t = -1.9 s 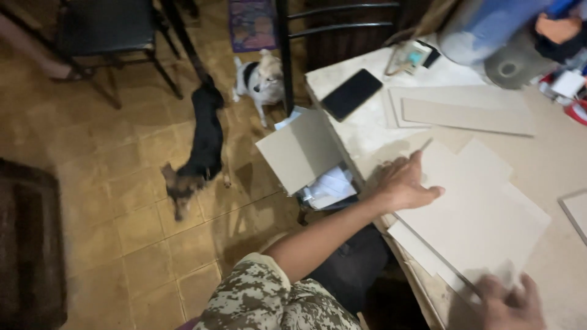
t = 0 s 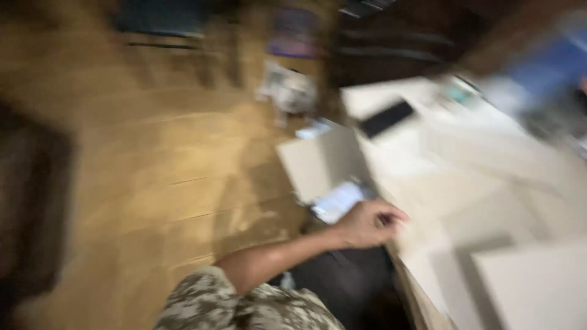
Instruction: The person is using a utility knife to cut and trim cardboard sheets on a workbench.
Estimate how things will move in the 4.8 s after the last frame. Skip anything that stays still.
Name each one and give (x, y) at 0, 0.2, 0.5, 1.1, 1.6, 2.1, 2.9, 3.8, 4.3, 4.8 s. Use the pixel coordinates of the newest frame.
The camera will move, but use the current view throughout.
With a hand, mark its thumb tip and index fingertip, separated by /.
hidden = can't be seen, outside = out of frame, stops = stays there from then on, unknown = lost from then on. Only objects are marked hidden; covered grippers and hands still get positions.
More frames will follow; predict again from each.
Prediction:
left hand: (402, 231)/(409, 219) (470, 284)/(473, 265) (538, 329)/(527, 320) (537, 315)/(522, 314) (505, 305)/(507, 299) (482, 293)/(481, 286) outside outside outside outside

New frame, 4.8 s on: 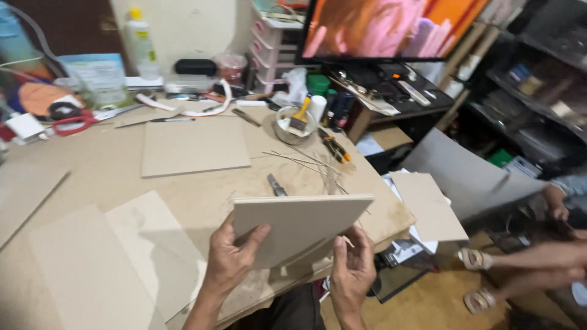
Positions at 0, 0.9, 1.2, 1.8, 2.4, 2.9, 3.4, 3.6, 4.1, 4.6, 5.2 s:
thick stack of cardboard sheets: (295, 227) (295, 231) (287, 241) (279, 240) (283, 229) (285, 228) (190, 269) (176, 284) (176, 289) (177, 289) (242, 223)
left hand: (266, 230)/(264, 227) (265, 231)/(261, 216) (253, 222)/(252, 204) (247, 221)/(245, 203) (248, 227)/(247, 208) (248, 217)/(246, 198) (171, 231)/(161, 188) (151, 245)/(138, 203) (145, 253)/(134, 212) (145, 252)/(126, 215) (188, 251)/(175, 240)
right hand: (341, 241)/(352, 225) (336, 236)/(348, 232) (341, 239)/(341, 218) (334, 236)/(333, 218) (317, 242)/(317, 219) (320, 247)/(327, 260) (232, 316)/(234, 329) outside outside (219, 322)/(216, 312) (281, 246)/(287, 238)

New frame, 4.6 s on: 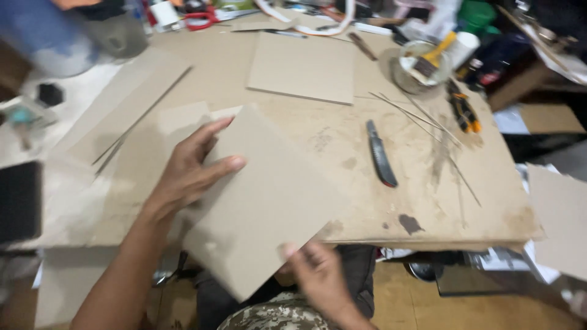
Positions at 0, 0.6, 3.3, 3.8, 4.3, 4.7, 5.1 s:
thick stack of cardboard sheets: (259, 204) (337, 164) (450, 167) (447, 156) (447, 158) (451, 152) (445, 154)
pile of rectangular cardboard sheets: (303, 67) (303, 67) (303, 67) (303, 67) (310, 61) (318, 60) (301, 66)
left hand: (240, 159)/(232, 120) (278, 174)/(269, 159) unknown
right hand: (287, 246)/(285, 236) (368, 202)/(377, 197) (445, 203)/(437, 188) (463, 208)/(479, 207) (464, 206)/(479, 207) (465, 202)/(482, 204) (462, 201)/(480, 202)

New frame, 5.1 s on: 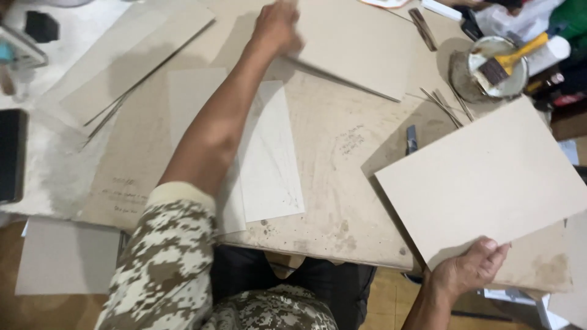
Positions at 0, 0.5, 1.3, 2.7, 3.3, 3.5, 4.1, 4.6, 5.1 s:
thick stack of cardboard sheets: (486, 183) (484, 185) (480, 182) (501, 191) (514, 194) (512, 193) (506, 189) (512, 195) (484, 210)
pile of rectangular cardboard sheets: (347, 48) (355, 64) stops
single cardboard sheet: hidden hidden (356, 59) (337, 131) (320, 173) (320, 173) (320, 173) (320, 173) hidden
single cardboard sheet: hidden hidden hidden hidden hidden hidden (352, 67) (357, 61) (322, 177)
left hand: (302, 43)/(302, 20) (330, 78)/(321, 59) (330, 74)/(321, 58) (308, 136)/(311, 151) (304, 174)/(299, 176) (319, 107)/(325, 81) (329, 87)/(324, 70) (321, 89)/(316, 86) (324, 151)/(323, 130)
right hand: (493, 243)/(509, 244) (491, 247)/(508, 248) (490, 247)/(505, 246) (499, 252)/(506, 250) (506, 255)/(507, 254) (505, 254)/(510, 255) (506, 252)/(510, 252) (508, 256)/(510, 257) (476, 264)/(477, 250)

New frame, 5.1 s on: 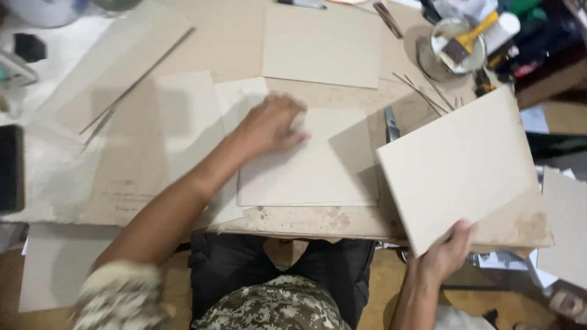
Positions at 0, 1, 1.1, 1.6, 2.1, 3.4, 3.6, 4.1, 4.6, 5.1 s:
thick stack of cardboard sheets: (460, 170) (426, 164) (454, 133) (416, 152) (409, 167) (411, 133) (412, 133) (406, 131) (385, 121) (365, 127)
left hand: (308, 132)/(305, 113) (342, 145)/(333, 138) (350, 143)/(362, 112) (357, 152)/(353, 114) (354, 154)/(344, 108) (354, 145)/(361, 129) (354, 147)/(359, 132) (343, 150)/(344, 131) (345, 119)/(338, 102) (334, 122)/(304, 67)
right hand: (459, 220)/(459, 208) (392, 247)/(406, 229) (443, 222)/(458, 217) (426, 203)/(446, 174) (427, 205)/(446, 177) (407, 182)/(411, 184) (401, 184)/(408, 182) (395, 179)/(399, 191) (400, 163)/(413, 159) (393, 161)/(403, 143)

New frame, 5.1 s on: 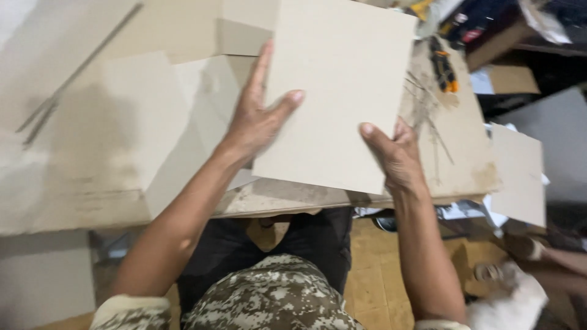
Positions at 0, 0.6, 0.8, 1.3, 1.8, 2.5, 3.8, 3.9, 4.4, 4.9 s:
thick stack of cardboard sheets: (334, 96) (391, 69) (383, 70) (375, 86) (393, 76) (349, 119) (366, 143) (395, 117) (382, 100) (383, 102)
left hand: (303, 93)/(266, 39) (313, 97)/(318, 63) (319, 92)/(324, 69) (316, 103)/(303, 73) (331, 98)/(312, 64) (306, 117)/(310, 106) (326, 124)/(334, 105) (338, 106)/(340, 84) (331, 94)/(338, 58) (325, 96)/(340, 67)
right hand: (363, 127)/(370, 110) (382, 141)/(387, 143) (381, 140)/(383, 138) (371, 146)/(377, 161) (383, 142)/(392, 151) (357, 174)/(362, 170) (346, 207)/(350, 228) (367, 189)/(372, 210) (364, 173)/(370, 199) (361, 173)/(371, 202)

